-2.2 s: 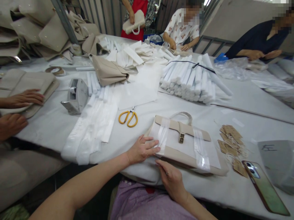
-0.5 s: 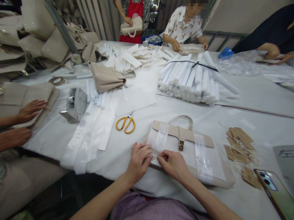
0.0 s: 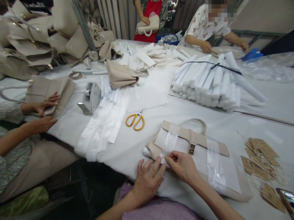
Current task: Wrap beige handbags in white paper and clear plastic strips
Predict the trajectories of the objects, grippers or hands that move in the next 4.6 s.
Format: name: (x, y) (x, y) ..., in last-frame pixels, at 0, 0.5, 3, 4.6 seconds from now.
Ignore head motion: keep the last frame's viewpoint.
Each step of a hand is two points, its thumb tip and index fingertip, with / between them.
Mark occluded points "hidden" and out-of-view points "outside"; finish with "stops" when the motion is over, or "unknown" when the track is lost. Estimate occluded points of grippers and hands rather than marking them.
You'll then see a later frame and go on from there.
clear plastic strip: (170, 142) (170, 139) hidden (168, 148)
right hand: (168, 156)/(168, 161) (166, 155)/(168, 155) outside (288, 207)/(289, 202)

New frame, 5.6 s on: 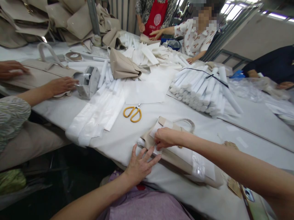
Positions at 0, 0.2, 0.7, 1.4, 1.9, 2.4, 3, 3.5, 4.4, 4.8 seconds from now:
beige handbag with white paper wrap: (179, 154) (179, 154) (179, 147) (181, 151) (182, 152) (182, 156) (181, 158) (186, 158) (179, 154) (178, 149)
clear plastic strip: (157, 150) (158, 149) (163, 138) (164, 135) (164, 140) (167, 148) (167, 143) (168, 143) (166, 139) (172, 137)
left hand: (152, 164)/(160, 156) (152, 164)/(160, 155) (152, 163)/(161, 155) (136, 148)/(137, 141) (140, 134)/(141, 133) (144, 153)/(148, 143) (148, 159)/(153, 145) (149, 153)/(152, 153) (149, 155)/(151, 141) (144, 164)/(148, 136)
right hand: (159, 148)/(161, 147) (158, 146)/(155, 138) (164, 140)/(163, 139) (154, 153)/(155, 146) (167, 158)/(170, 144) (173, 169)/(175, 153) (158, 167)/(162, 150) (163, 170)/(167, 151) (154, 160)/(158, 145) (166, 164)/(171, 151)

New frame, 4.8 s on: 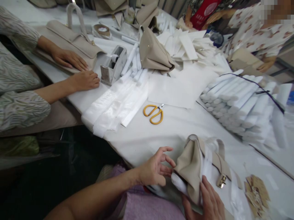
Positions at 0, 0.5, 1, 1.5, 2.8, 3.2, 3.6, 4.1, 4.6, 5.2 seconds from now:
beige handbag with white paper wrap: (214, 185) (214, 190) (212, 191) (212, 191) hidden hidden outside outside (241, 209) (217, 194)
clear plastic strip: (208, 165) (198, 169) (194, 166) (193, 162) hidden hidden outside (259, 217) (224, 196) (196, 177)
left hand: (164, 186)/(172, 151) (165, 177)/(175, 166) (163, 161)/(164, 163) (165, 164)/(164, 162) unknown
right hand: (185, 189)/(202, 183) (180, 196)/(191, 186) (177, 192)/(193, 178) (170, 182)/(173, 169) unknown

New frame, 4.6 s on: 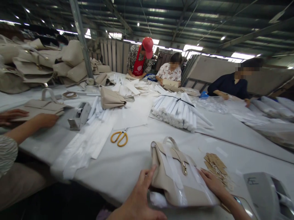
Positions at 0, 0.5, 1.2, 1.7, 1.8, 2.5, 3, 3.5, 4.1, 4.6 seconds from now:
beige handbag with white paper wrap: (184, 176) (175, 176) (173, 176) (172, 176) (172, 176) (168, 176) (166, 175) (160, 174) (156, 174) (157, 174)
clear plastic strip: (174, 174) (160, 172) (155, 172) (156, 171) (155, 171) (151, 164) (151, 163) (148, 161) (145, 160) (146, 158)
left hand: outside/(153, 165) (147, 200)/(149, 175) (140, 184)/(148, 180) (141, 185)/(146, 179) (140, 184)/(145, 180) (138, 182)/(142, 176) (136, 179)/(138, 178) (132, 176)/(138, 173) (132, 173)/(136, 170) (134, 173)/(133, 173)
right hand: (197, 170)/(195, 173) (193, 169)/(195, 173) (192, 169)/(196, 172) (192, 169)/(196, 171) (193, 169)/(197, 169) (140, 185)/(139, 180) (139, 184)/(138, 179) (139, 180)/(137, 177) (140, 173)/(139, 174) (134, 175)/(137, 175)

